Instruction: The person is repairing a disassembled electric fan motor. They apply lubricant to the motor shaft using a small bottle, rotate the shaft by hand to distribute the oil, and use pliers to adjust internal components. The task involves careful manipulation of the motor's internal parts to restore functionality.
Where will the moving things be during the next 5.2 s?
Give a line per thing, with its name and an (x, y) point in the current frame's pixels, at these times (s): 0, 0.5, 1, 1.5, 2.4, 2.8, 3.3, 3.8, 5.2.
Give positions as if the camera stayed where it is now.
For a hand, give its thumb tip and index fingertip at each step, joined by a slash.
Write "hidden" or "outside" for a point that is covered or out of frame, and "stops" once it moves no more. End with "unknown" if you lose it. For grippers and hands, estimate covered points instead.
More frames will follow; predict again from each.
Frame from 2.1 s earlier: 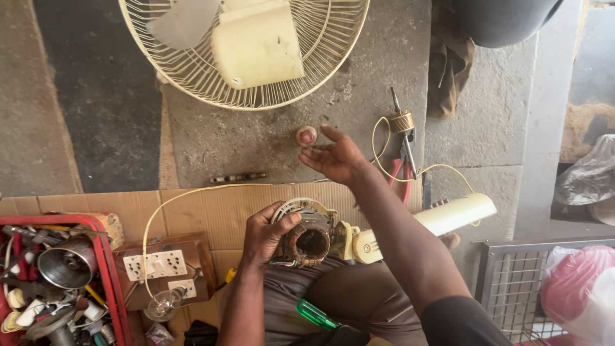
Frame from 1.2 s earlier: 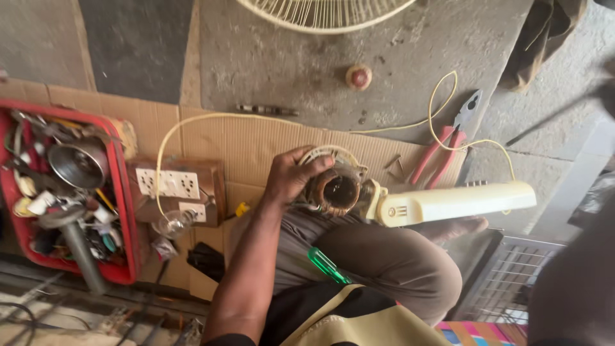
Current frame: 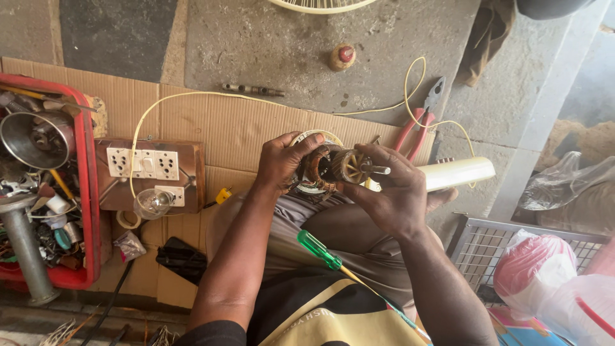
fan motor housing with cream plastic arm: (319, 161) (332, 163) (336, 163) (335, 163) (337, 158) stops
motor rotor with steel shaft: (352, 166) (353, 177) (357, 178) (347, 182) (353, 172) (352, 170) (349, 169) stops
left hand: (318, 138)/(317, 141) (335, 147)/(334, 145) (339, 146)/(338, 141) (340, 152)/(337, 137) (339, 145)/(335, 136) (343, 145)/(329, 139) (338, 141)/(331, 138) (337, 143)/(334, 138) (335, 146)/(329, 133)
right hand: (341, 189)/(359, 148) (355, 193)/(371, 162) (356, 196)/(376, 165) (352, 203)/(344, 174) (350, 189)/(358, 157) (361, 180)/(350, 155) (356, 179)/(351, 170) (354, 183)/(345, 161) (346, 182)/(352, 158)

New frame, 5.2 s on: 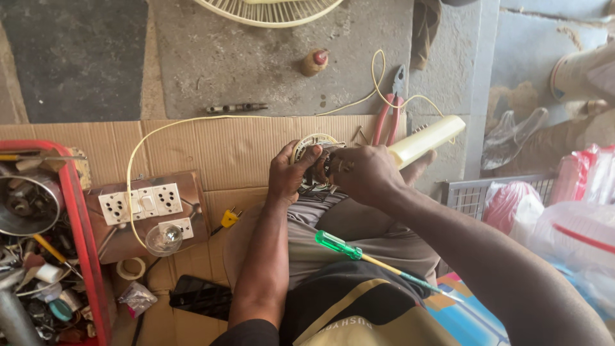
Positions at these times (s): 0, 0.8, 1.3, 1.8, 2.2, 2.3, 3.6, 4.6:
fan motor housing with cream plastic arm: (321, 160) (339, 164) (337, 163) (334, 161) (325, 160) (325, 159) (326, 154) (325, 154)
motor rotor with steel shaft: (335, 166) (359, 189) (357, 189) (350, 184) (334, 180) (333, 180) (341, 171) (343, 170)
left hand: (317, 148)/(306, 139) (342, 167)/(326, 143) (339, 166)/(326, 142) (334, 162)/(320, 139) (322, 161)/(315, 141) (322, 162)/(316, 144) (326, 154)/(313, 134) (327, 153)/(310, 134)
right hand: (337, 177)/(336, 154) (372, 180)/(363, 188) (367, 179)/(360, 190) (360, 173)/(349, 184) (347, 165)/(333, 180) (346, 166)/(334, 183) (333, 183)/(350, 164) (337, 183)/(350, 161)

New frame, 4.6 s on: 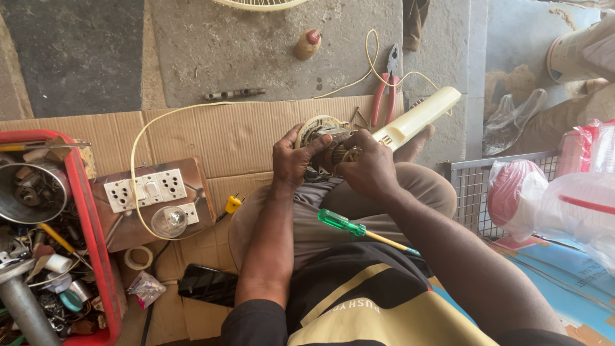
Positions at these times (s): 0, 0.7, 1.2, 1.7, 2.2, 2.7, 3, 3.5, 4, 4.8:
fan motor housing with cream plastic arm: (325, 140) (318, 140) (316, 137) (312, 140) (312, 139) (318, 145) (325, 143) (331, 146) (331, 142) (328, 139)
motor rotor with steel shaft: (343, 155) (330, 153) (327, 147) (326, 150) (321, 150) (337, 160) (343, 159) (348, 172) (350, 166) (349, 158)
left hand: (326, 138)/(309, 123) (317, 136)/(308, 124) (314, 132)/(310, 123) (314, 134)/(305, 122) (312, 133)/(308, 126) (320, 146)/(312, 135) (326, 144)/(323, 129) (331, 152)/(324, 135) (335, 148)/(325, 132) (330, 142)/(321, 132)
right hand: (338, 167)/(350, 145) (317, 157)/(337, 145) (312, 149)/(331, 143) (311, 152)/(334, 141) (310, 142)/(332, 142) (334, 166)/(337, 149) (340, 172)/(346, 148) (336, 188)/(354, 163) (340, 176)/(359, 160) (338, 167)/(352, 149)

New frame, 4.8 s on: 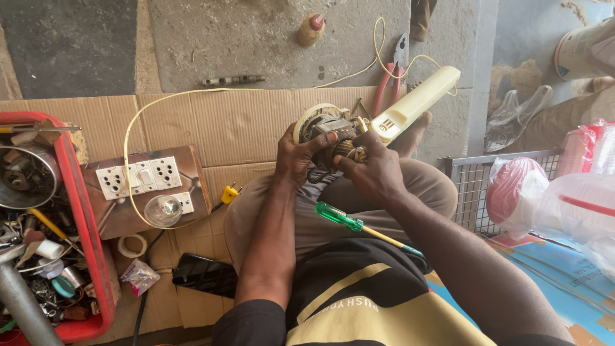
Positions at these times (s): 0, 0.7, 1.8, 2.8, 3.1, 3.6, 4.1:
fan motor housing with cream plastic arm: (329, 131) (324, 129) (324, 127) (317, 129) (317, 128) (314, 128) (320, 132)
motor rotor with steel shaft: (350, 151) (341, 147) (342, 140) (331, 139) (331, 137) (326, 140) (340, 144)
left hand: (331, 134)/(321, 123) (324, 133)/(314, 122) (326, 125)/(315, 117) (317, 126)/(309, 118) (320, 124)/(311, 116) (315, 129)/(308, 121) (321, 130)/(313, 124)
right hand: (338, 160)/(353, 142) (329, 151)/(352, 135) (334, 144)/(353, 130) (319, 145)/(340, 131) (322, 144)/(345, 129) (313, 145)/(337, 133) (335, 110)/(350, 124)

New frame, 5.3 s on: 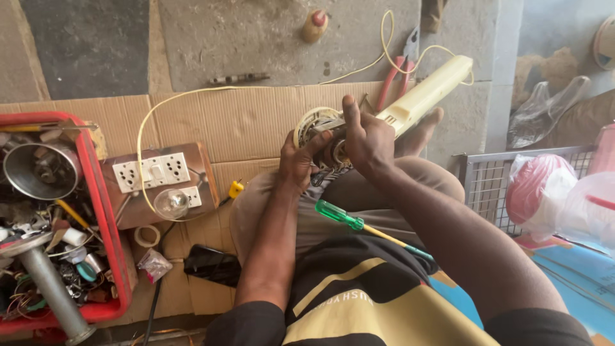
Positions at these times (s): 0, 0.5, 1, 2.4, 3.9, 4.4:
fan motor housing with cream plastic arm: (325, 133) (325, 133) (316, 130) (313, 159) (323, 134) (325, 131)
motor rotor with steel shaft: (342, 150) (339, 153) hidden (319, 177) (331, 137) (331, 135)
red-handled pliers: (403, 65) (403, 65) (403, 65) (404, 77) (365, 150) (360, 173)
left hand: (325, 136)/(317, 126) (329, 137)/(318, 127) (321, 134)/(316, 123) (303, 159)/(301, 150) (308, 118)/(315, 118) (309, 115)/(314, 114)
right hand: (349, 102)/(350, 119) (342, 106)/(345, 121) (328, 103)/(339, 111) (389, 81)/(386, 78) (365, 181)/(377, 161) (368, 187)/(361, 179)

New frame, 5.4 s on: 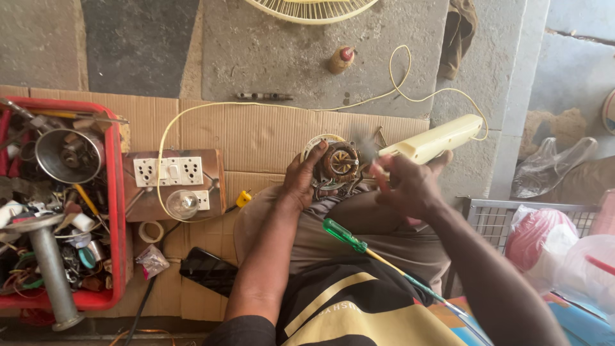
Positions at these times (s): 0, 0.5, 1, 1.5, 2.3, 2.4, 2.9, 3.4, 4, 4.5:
motor rotor with steel shaft: (342, 162) (342, 159) (348, 171) (351, 174) (354, 172) (354, 172) (352, 170) (342, 173) (341, 168) (349, 172)
red-handled pliers: (379, 173) (373, 178) (406, 249) (406, 264) stops
left hand: (323, 144)/(323, 146) (323, 143)/(328, 146) (331, 154)/(331, 148) (335, 158)/(329, 148) (338, 158)/(333, 152) (338, 159)/(332, 151) (335, 155)/(331, 148) (324, 156)/(325, 154) (319, 153)/(325, 153) (332, 158)/(330, 153)
right hand: (382, 196)/(390, 172) (381, 192)/(379, 172) (426, 268)/(415, 257) (375, 148)/(371, 136) (372, 129)/(371, 134) (364, 133)/(365, 136) (385, 116)/(377, 116) (395, 163)/(389, 143) (379, 179)/(378, 182) (356, 174)/(370, 187)

